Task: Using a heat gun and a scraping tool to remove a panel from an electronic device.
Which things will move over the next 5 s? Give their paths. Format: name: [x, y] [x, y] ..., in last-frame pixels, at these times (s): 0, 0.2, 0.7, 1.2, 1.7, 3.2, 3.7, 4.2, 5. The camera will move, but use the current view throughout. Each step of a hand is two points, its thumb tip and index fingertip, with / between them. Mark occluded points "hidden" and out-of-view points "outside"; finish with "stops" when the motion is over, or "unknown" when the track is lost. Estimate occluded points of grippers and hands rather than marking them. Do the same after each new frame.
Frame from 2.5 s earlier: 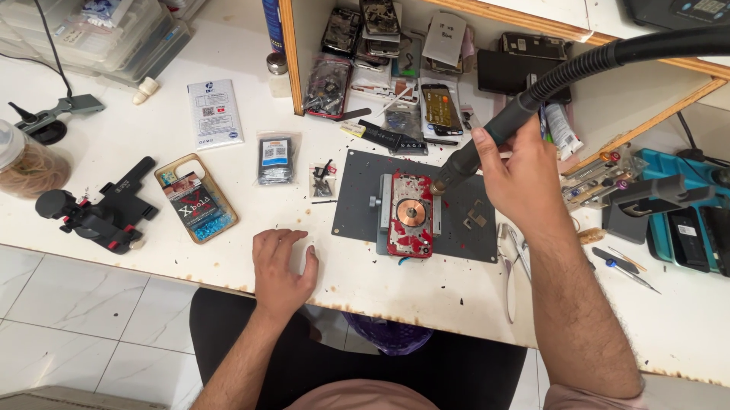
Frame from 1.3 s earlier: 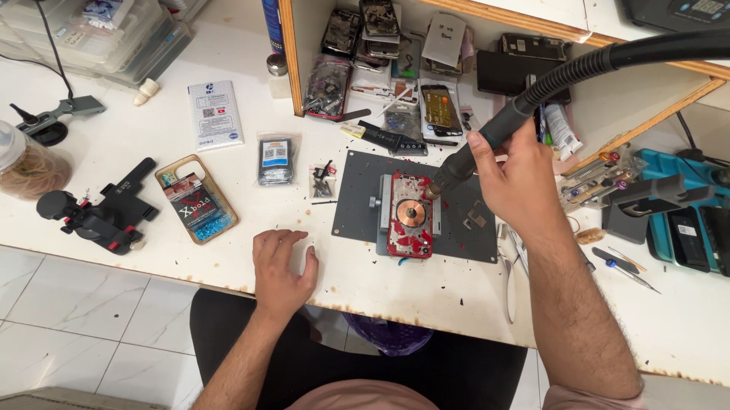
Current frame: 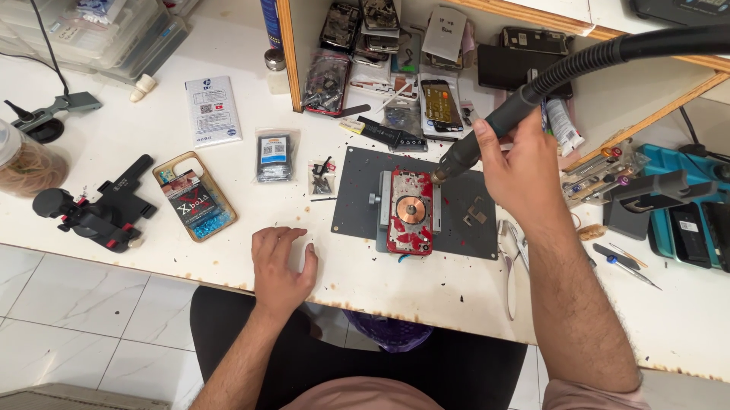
black heat gun with hose: [493, 128] [491, 125] [492, 122] [486, 124] [482, 124] hidden [729, 174] [681, 185] [672, 184]
left hand: [307, 245]/[306, 232] [308, 244]/[305, 232] [307, 244]/[305, 233] [308, 244]/[305, 232] [308, 244]/[305, 232] [309, 243]/[306, 232] [310, 243]/[307, 232] [350, 230]/[348, 215] [432, 209]/[430, 187]

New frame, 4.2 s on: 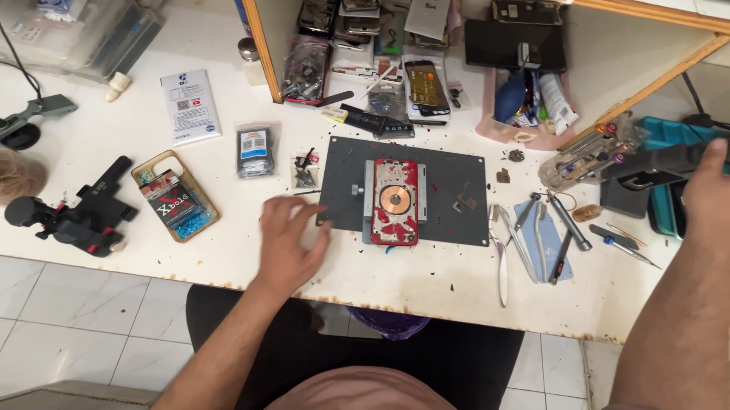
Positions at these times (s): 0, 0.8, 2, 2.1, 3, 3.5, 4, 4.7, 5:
metal scraping tool: [518, 244] [514, 238] [440, 210] [432, 207] [426, 203] [426, 202] [427, 197] stops
left hand: [329, 223]/[327, 208] [414, 198]/[412, 174] [365, 193]/[360, 182] [365, 192]/[359, 179] [373, 190]/[368, 177] [374, 191]/[370, 178] [373, 191]/[368, 177] [373, 192]/[369, 181] [371, 186]/[365, 175]
right hand: [712, 145]/[723, 178] [524, 243]/[540, 237] [449, 218]/[443, 204] [444, 218]/[437, 203] [440, 226]/[429, 200] [443, 221]/[428, 198] [446, 220]/[428, 196] [447, 205]/[433, 188] [446, 209]/[434, 195]

